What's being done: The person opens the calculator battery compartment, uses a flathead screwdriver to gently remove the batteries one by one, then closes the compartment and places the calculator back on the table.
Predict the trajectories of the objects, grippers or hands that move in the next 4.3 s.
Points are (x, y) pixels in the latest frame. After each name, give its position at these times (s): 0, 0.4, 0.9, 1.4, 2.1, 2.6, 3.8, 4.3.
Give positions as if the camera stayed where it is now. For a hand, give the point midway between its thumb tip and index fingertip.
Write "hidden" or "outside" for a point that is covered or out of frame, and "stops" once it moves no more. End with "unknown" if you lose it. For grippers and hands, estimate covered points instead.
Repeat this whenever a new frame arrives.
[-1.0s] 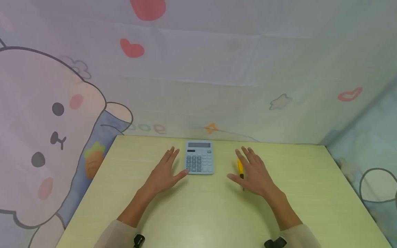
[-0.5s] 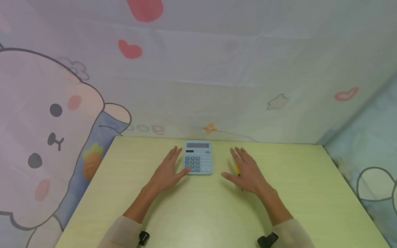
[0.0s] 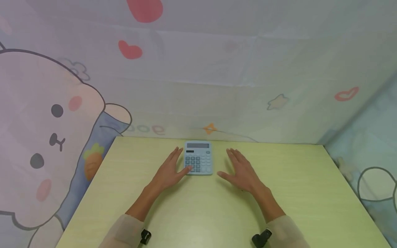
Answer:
right hand: (221, 158) (214, 158) (208, 158) (207, 157) (206, 158) (206, 158) (208, 158) (212, 162)

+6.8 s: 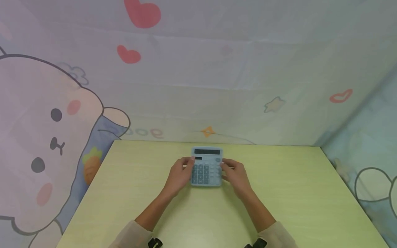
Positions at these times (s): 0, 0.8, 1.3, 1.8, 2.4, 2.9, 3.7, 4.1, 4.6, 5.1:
light blue calculator: (207, 167) (206, 163) (205, 162) (205, 161) (205, 159) (204, 159) (205, 156) (203, 157) (203, 161) (203, 164)

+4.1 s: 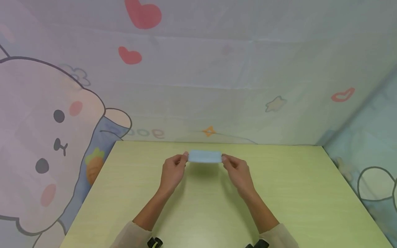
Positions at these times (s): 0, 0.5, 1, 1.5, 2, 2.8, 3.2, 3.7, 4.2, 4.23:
light blue calculator: (205, 157) (205, 161) (204, 164) (205, 168) (204, 171) (203, 173) stops
left hand: (188, 153) (190, 155) (190, 161) (190, 165) stops
right hand: (219, 155) (218, 158) (216, 160) (217, 161) (216, 165) (215, 169) stops

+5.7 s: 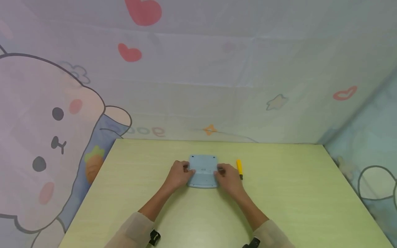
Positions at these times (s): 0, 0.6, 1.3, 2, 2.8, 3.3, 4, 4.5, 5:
left hand: (191, 164) (196, 164) (200, 166) stops
right hand: (214, 167) (208, 165) (203, 169) stops

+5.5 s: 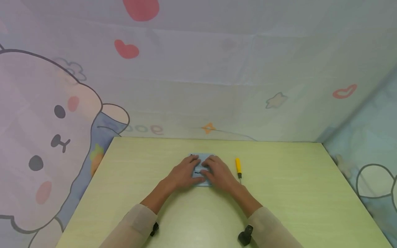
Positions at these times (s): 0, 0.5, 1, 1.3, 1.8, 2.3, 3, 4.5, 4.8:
small light blue battery cover: (201, 169) (203, 168) (209, 167) (211, 166) (214, 166) (216, 165) (219, 165) (224, 168) (224, 169)
right hand: (200, 166) (202, 165) (207, 165) (208, 164) (211, 164) (213, 163) (217, 163) (221, 166) (221, 167)

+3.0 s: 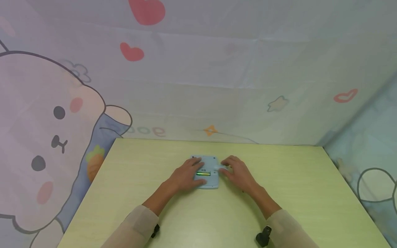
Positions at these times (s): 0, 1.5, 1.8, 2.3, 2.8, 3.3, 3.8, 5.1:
small light blue battery cover: (221, 167) (225, 171) (225, 172) stops
yellow-handled screwdriver: (243, 168) (243, 168) (243, 168) (243, 168) (243, 168) (243, 168) hidden (242, 177)
right hand: (218, 165) (222, 168) (222, 169) (222, 170) (222, 171) (222, 171) (225, 166) (236, 163)

